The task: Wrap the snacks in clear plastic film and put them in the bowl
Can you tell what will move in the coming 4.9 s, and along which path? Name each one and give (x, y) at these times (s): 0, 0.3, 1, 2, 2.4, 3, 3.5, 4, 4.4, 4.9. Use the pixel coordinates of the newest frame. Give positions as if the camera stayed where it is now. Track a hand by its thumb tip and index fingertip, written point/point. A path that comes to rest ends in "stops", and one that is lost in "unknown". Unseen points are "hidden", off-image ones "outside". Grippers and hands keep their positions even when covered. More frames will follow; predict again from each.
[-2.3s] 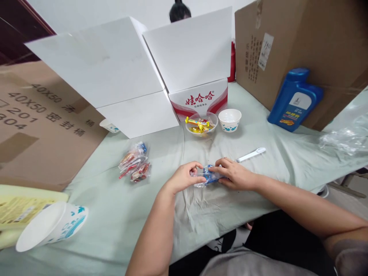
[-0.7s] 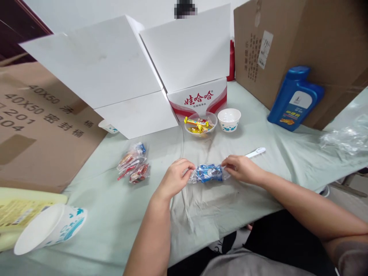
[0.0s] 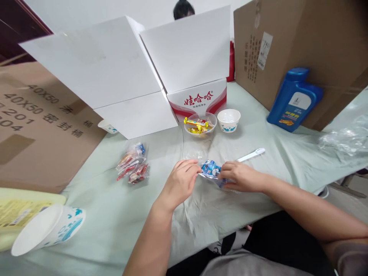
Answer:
blue snack packets: (211, 170) (215, 167) (212, 166) (209, 168) (203, 170) (225, 134) (203, 118) stops
clear plastic film: (207, 173) (207, 171) (210, 182) (210, 183) (211, 188) (215, 178) (191, 182) (200, 176) (209, 171) (210, 170)
left hand: (196, 172)/(203, 174) (199, 183)/(203, 184) (198, 173)/(210, 165) (181, 158)/(183, 156) (202, 187)/(196, 166) (201, 190)/(196, 167) (200, 191)/(197, 167) (193, 191)/(196, 176) (211, 191)/(222, 182) (211, 197)/(222, 187)
right hand: (224, 184)/(219, 178) (231, 164)/(226, 167) (234, 181)/(234, 186) (231, 169)/(232, 153) (204, 185)/(195, 169) (227, 141)/(220, 129) (203, 122)/(204, 113) (230, 164)/(223, 166) (230, 145)/(225, 148) (228, 194)/(199, 172)

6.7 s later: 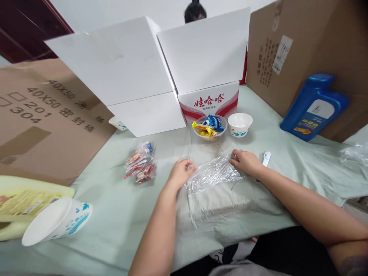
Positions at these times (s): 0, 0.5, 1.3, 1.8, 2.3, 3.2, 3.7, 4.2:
clear plastic film: (214, 175) (211, 172) (210, 173) (214, 169) (216, 170) (222, 170) (224, 173) (215, 173)
left hand: (194, 167)/(192, 166) (192, 163)/(184, 160) (182, 157)/(180, 158) (195, 170)/(193, 170) (193, 171)/(191, 169) (216, 184)/(220, 171) (219, 188)/(222, 173) (200, 188)/(203, 175)
right hand: (231, 160)/(233, 158) (231, 160)/(232, 159) (231, 161)/(232, 158) (232, 161)/(232, 158) (232, 158)/(232, 155) (236, 156)/(231, 153) (232, 162)/(229, 155) (224, 187)/(218, 163)

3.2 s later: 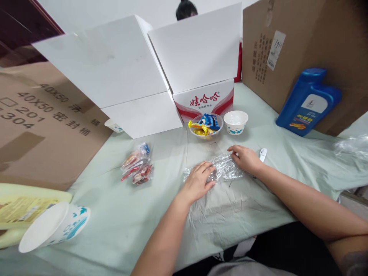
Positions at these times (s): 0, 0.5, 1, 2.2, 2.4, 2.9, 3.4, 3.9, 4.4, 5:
clear plastic film: (219, 169) (221, 171) (213, 171) (214, 161) (214, 162) (214, 163) (217, 173) (233, 178) (233, 176) (223, 169)
left hand: (213, 182)/(217, 169) (217, 186)/(220, 171) (198, 187)/(200, 174) (190, 167)/(186, 168) (189, 164)/(186, 166) (186, 167)/(186, 167) (218, 182)/(219, 169) (231, 200)/(238, 187) (230, 201)/(237, 187) (221, 179)/(223, 179)
right hand: (232, 154)/(228, 151) (229, 160)/(225, 153) (222, 185)/(216, 162) (244, 156)/(241, 158) (242, 151)/(238, 153) (239, 156)/(239, 151) (243, 174)/(238, 170) (230, 156)/(229, 159) (231, 169)/(224, 166) (222, 183)/(220, 168)

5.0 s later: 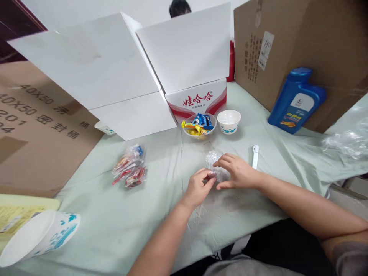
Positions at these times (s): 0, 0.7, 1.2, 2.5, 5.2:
clear plastic film: (217, 169) (200, 177) (202, 175) (213, 171) hidden
left hand: (215, 178)/(217, 179) (201, 165)/(195, 164) (196, 163)/(189, 166) (214, 175)/(210, 173) (72, 225)/(53, 224)
right hand: (216, 183)/(214, 168) (214, 191)/(203, 191) (212, 185)/(209, 168) (214, 171)/(216, 167) unknown

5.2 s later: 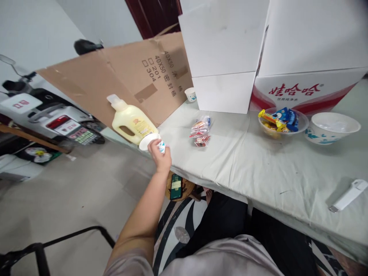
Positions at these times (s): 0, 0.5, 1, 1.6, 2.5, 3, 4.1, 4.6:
pink snack packet: (199, 126) (198, 125) (246, 153) (264, 160) (266, 160) (262, 153) (266, 148) (269, 147)
clear plastic film: (199, 124) (198, 125) (247, 153) (265, 159) (267, 159) (257, 146) (265, 146) (266, 144)
white utility knife: (349, 195) (349, 195) (349, 195) (300, 165) (352, 192) stops
left hand: (166, 147)/(160, 141) (203, 123)/(200, 119) (249, 135)/(247, 146) (257, 147)/(257, 142) (261, 156)/(262, 156) (249, 136)/(244, 139) (247, 142)/(249, 136) (254, 149)/(260, 138)

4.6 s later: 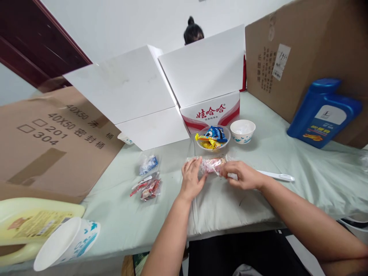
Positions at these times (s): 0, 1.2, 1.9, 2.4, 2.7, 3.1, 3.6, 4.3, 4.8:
pink snack packet: (214, 166) (214, 169) (216, 172) (218, 176) (218, 175) (213, 175) (183, 158) (205, 137) (205, 138)
clear plastic film: (210, 165) (214, 173) (216, 177) (220, 179) (221, 180) (219, 178) (210, 175) (212, 174) (216, 179)
left hand: (205, 173)/(204, 161) (206, 176)/(208, 171) (212, 184)/(209, 165) (211, 186)/(208, 162) (215, 188)/(208, 165) (213, 182)/(208, 165) (181, 165)/(176, 155) (204, 152)/(204, 143) (206, 182)/(204, 168)
right hand: (230, 179)/(225, 181) (223, 174)/(219, 172) (220, 179)/(217, 162) (224, 181)/(221, 171) (225, 178)/(219, 171) (219, 186)/(213, 165) (216, 184)/(213, 164) (219, 187)/(213, 168) (223, 172)/(227, 156)

